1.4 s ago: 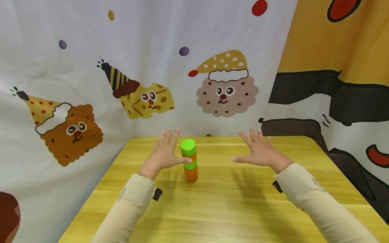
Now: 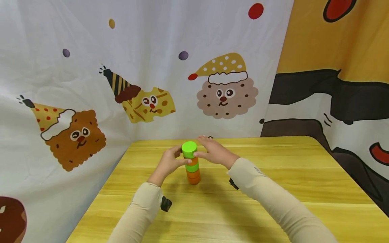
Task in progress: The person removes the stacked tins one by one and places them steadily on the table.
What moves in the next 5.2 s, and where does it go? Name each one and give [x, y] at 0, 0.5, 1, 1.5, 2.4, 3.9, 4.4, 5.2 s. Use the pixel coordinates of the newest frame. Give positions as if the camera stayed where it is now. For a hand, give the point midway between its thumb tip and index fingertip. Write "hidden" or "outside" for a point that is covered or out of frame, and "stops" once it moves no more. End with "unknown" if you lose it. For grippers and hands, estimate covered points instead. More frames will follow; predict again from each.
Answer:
round green tin: [190, 149] [190, 149] [190, 149] [189, 150] [203, 143] [213, 173] [212, 175] [212, 177]
right hand: [196, 146] [192, 147] [190, 148] [191, 147] [204, 143] [214, 173] [214, 176] [214, 165]

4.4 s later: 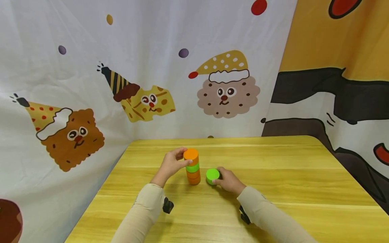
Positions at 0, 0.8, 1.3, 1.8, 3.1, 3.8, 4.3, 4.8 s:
round orange tin: [191, 157] [191, 157] [191, 157] [192, 157] [192, 157] [194, 154] [206, 157] [219, 161]
left hand: [191, 155] [190, 155] [191, 157] [192, 161] stops
right hand: [215, 176] [215, 165] [202, 153] [194, 154] [193, 155] [197, 152] [209, 155] [222, 160]

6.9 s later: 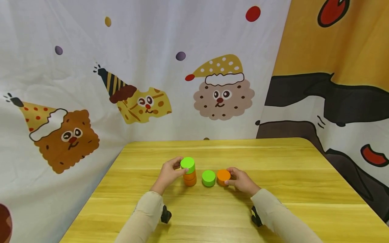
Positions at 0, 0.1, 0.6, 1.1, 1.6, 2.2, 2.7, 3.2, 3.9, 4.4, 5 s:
round green tin: [188, 165] [188, 165] [188, 165] [188, 165] [188, 165] [188, 164] [188, 164] [188, 164] [193, 162] [203, 163] [216, 164]
right hand: [226, 176] [226, 176] [226, 177] [223, 163] [198, 163] [190, 163] [189, 163] [188, 164] [194, 162] [204, 162] [217, 163]

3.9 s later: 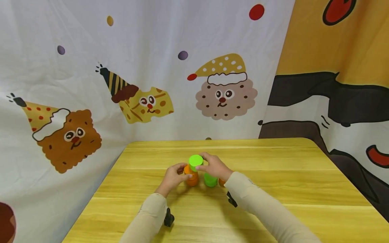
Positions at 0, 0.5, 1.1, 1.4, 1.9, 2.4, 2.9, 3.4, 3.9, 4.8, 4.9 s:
round green tin: [196, 163] [205, 163] [218, 165] [224, 166] [233, 167] [239, 171] [240, 175] [241, 178] stops
right hand: [196, 162] [206, 162] [220, 164] [226, 165] [235, 166] [241, 170] [243, 175] [243, 178] [243, 179] [226, 162] [222, 163]

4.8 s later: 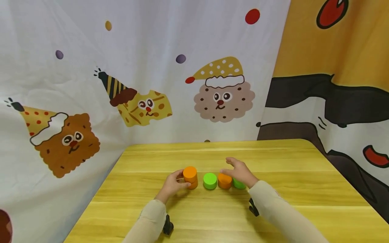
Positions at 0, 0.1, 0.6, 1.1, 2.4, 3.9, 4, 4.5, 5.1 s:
round orange tin: [190, 173] [190, 173] [190, 173] [191, 174] [192, 172] [225, 167] [227, 166] [236, 166] [251, 168]
right hand: [224, 164] [221, 165] [203, 169] [193, 172] [194, 171] [227, 165] [229, 166] [240, 165] [254, 166]

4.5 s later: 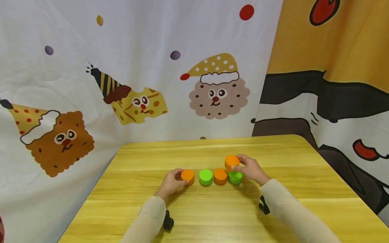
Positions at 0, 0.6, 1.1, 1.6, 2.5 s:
round orange tin: [232, 163] [246, 164] [254, 169] [252, 174] [251, 175]
right hand: [235, 162] [249, 162] [256, 169] [255, 175] [254, 175]

